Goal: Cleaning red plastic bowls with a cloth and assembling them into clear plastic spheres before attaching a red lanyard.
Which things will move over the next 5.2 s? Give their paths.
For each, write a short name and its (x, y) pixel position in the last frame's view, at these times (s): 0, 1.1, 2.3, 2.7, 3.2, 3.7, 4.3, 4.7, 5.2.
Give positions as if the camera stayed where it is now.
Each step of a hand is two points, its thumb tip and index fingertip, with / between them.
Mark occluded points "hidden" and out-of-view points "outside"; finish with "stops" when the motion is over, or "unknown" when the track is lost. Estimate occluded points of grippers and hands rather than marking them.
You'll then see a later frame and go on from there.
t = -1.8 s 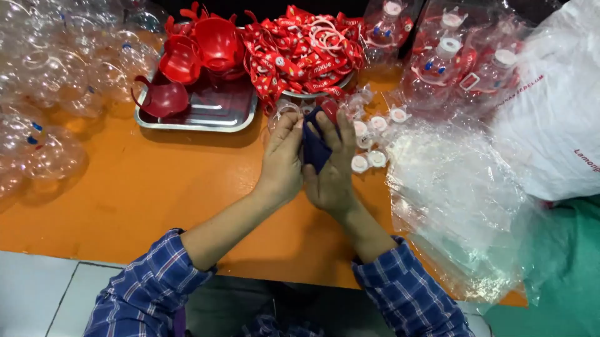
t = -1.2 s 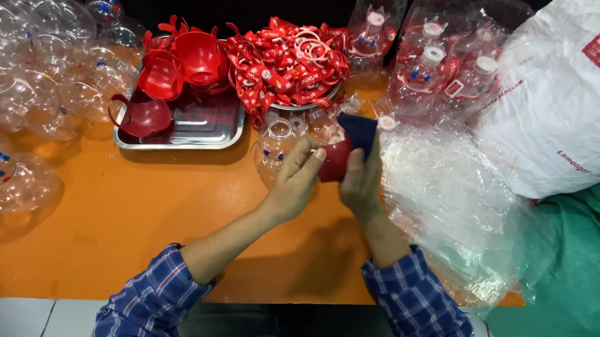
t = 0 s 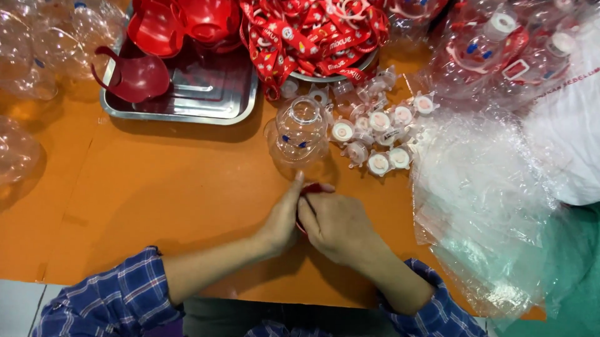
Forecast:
red plastic bowl with collar loop: (310, 203) (312, 212) (306, 205) (303, 208) (306, 203) (319, 210) (318, 225) (319, 228) (320, 231)
navy blue cloth: hidden (317, 191) (305, 207) (301, 221) (305, 212) (307, 218) (322, 210) (323, 237) (325, 217)
left hand: (300, 173)/(330, 185) (305, 164)/(329, 184) (302, 165)/(319, 182) (297, 175)/(315, 187) (307, 164)/(320, 185) (310, 171)/(330, 193) (307, 183)/(336, 194) (311, 186)/(344, 204) (312, 189)/(344, 204)
right hand: (296, 196)/(310, 225) (322, 195)/(329, 185) (298, 224)/(300, 217) (301, 226)/(292, 219) (303, 216)/(295, 208) (302, 223)/(295, 213) (327, 210)/(326, 199) (333, 240)/(323, 231) (332, 222)/(333, 214)

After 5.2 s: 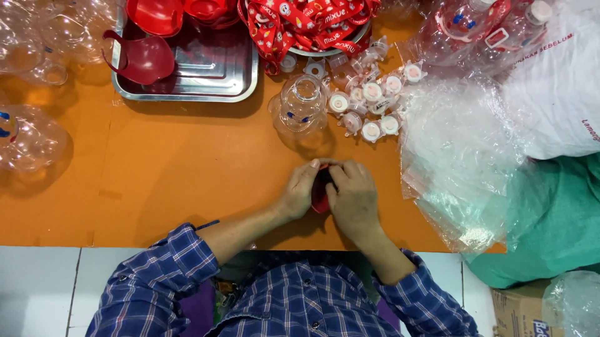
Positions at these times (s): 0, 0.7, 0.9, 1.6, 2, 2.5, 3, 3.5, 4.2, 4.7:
red plastic bowl with collar loop: (322, 189) (337, 181) (347, 175) (325, 182) (334, 163) (325, 176) (333, 165) (340, 168) (337, 170) (327, 164)
navy blue cloth: (324, 178) (367, 176) (382, 166) (341, 158) (325, 170) (347, 161) (325, 197) (381, 175) (387, 158) (403, 165)
left hand: (313, 155)/(340, 166) (328, 177)/(334, 171) (343, 190)/(346, 171) (316, 180)/(330, 174) (295, 149)/(323, 170) (320, 157)/(331, 160) (321, 157)/(333, 158) (332, 172)/(340, 155) (336, 174)/(340, 154) (325, 162)/(326, 154)
right hand: (331, 182)/(331, 175) (342, 191)/(350, 169) (374, 169)/(370, 156) (328, 188)/(328, 159) (315, 198)/(307, 176) (350, 179)/(349, 158) (338, 217)/(323, 200) (375, 205)/(373, 183) (418, 176)/(412, 166) (440, 176)/(438, 158)

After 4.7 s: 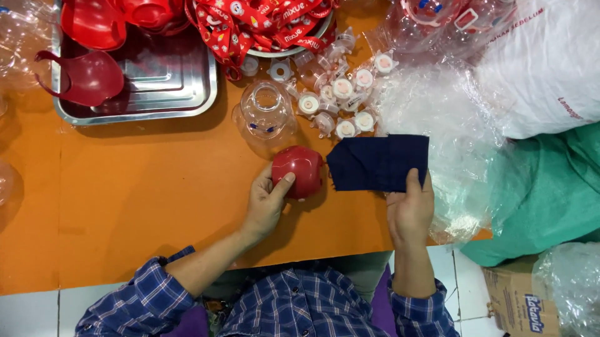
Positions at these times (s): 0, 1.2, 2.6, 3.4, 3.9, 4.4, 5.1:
red plastic bowl with collar loop: (297, 172) (302, 174) (310, 177) (312, 194) (294, 195) (297, 194) (295, 198)
navy blue cloth: (379, 163) (361, 164) (300, 200) (328, 206) (290, 207) (284, 208) (304, 195)
left hand: (294, 171)/(296, 161) (300, 181)/(303, 166) (289, 167)/(294, 166) (294, 177)/(302, 162) (282, 170)/(304, 165) (285, 160)/(297, 192) (282, 162)/(307, 180)
right hand: (417, 172)/(413, 152) (362, 166)/(355, 168) (292, 221)/(285, 194) (333, 200)/(325, 193) (296, 203)/(296, 199) (275, 209)/(271, 207) (316, 197)/(306, 190)

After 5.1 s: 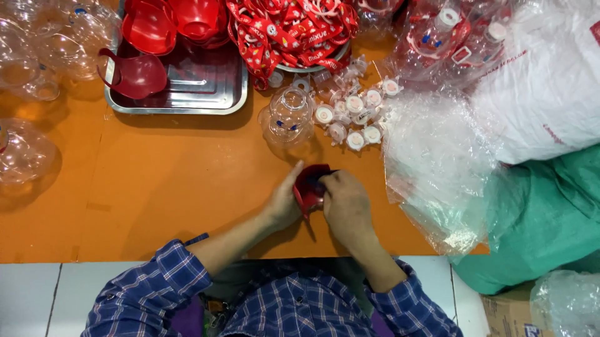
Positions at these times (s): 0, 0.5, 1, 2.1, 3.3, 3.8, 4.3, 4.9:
red plastic bowl with collar loop: (311, 188) (312, 179) (309, 179) (307, 180) (308, 182) (312, 178) (344, 165) (317, 158)
navy blue cloth: (320, 185) (302, 189) (305, 199) (305, 192) (357, 181) (373, 173) stops
clear round snowman bottle: (288, 119) (288, 119) (288, 119) (288, 119) (288, 119) (288, 119) (288, 119) (290, 131)
left hand: (302, 155)/(323, 173) (303, 150)/(314, 175) (297, 154)/(314, 169) (295, 155)/(311, 167) (300, 154)/(319, 162) (291, 162)/(307, 171) (315, 140)/(260, 93) (310, 149)/(298, 120)
right hand: (329, 190)/(321, 183) (293, 193)/(289, 191) (312, 203)/(305, 198) (307, 199)/(306, 194) (354, 190)/(365, 168) (301, 203)/(301, 196) (366, 143)/(352, 138) (326, 121)/(322, 140)

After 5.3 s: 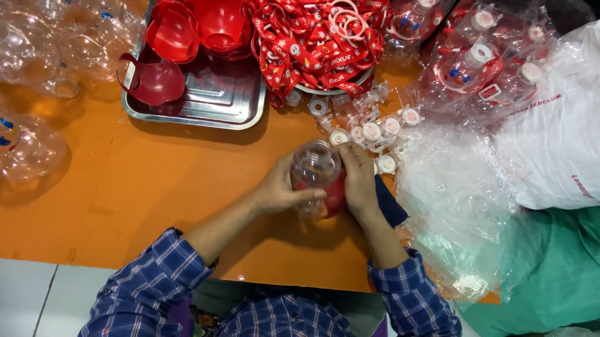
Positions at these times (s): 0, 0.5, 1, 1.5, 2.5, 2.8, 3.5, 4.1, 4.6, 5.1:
red plastic bowl with collar loop: (328, 193) (318, 152) (311, 149) (307, 154) (307, 159) (305, 158) (302, 155) stops
navy blue cloth: (389, 203) (389, 203) (389, 203) (389, 203) (389, 203) (389, 203) (370, 211) (378, 198) (301, 68) (227, 103)
clear round snowman bottle: (316, 175) (318, 149) (312, 145) (312, 156) (312, 160) (310, 159) (308, 159) stops
left hand: (329, 198)/(328, 151) (299, 173)/(295, 110) (312, 180)/(307, 128) (305, 189)/(308, 132) (308, 193)/(306, 136) (312, 198)/(305, 129) (280, 174)/(290, 124) (282, 166)/(290, 126) (273, 156)/(291, 140) (295, 174)/(293, 126)
right hand: (341, 144)/(331, 155) (307, 185)/(336, 131) (315, 170)/(337, 130) (301, 178)/(326, 138) (301, 183)/(342, 138) (340, 167)/(369, 131) (369, 191)/(398, 176) (373, 210)/(377, 203) (280, 85)/(281, 71) (331, 103)/(343, 83)

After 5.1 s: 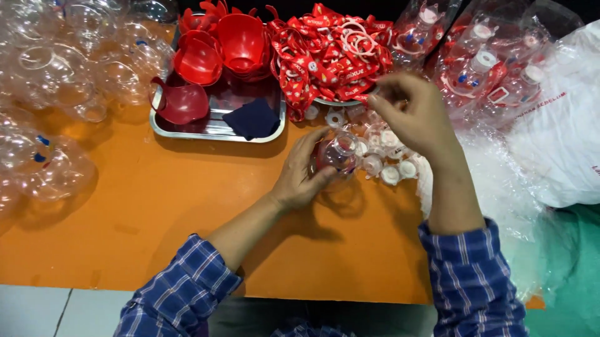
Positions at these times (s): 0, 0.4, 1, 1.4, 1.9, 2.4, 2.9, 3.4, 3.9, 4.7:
red lanyard with pink ring: hidden hidden hidden (356, 40) outside (593, 64) (488, 170) (548, 204) (590, 186) (450, 247)
left hand: (336, 173)/(328, 128) (353, 181)/(340, 131) (316, 152)/(324, 119) (315, 150)/(321, 118) (316, 143)/(321, 120) (336, 139)/(339, 118) (458, 151)/(469, 145) (524, 169)/(533, 162) (406, 245)/(402, 236) (421, 260)/(411, 209)
right hand: (369, 100)/(377, 83) (389, 138)/(396, 127) (367, 100)/(372, 90) (359, 56)/(360, 52) outside outside (568, 143)/(566, 126) outside/(590, 161) outside (463, 205)/(437, 207)

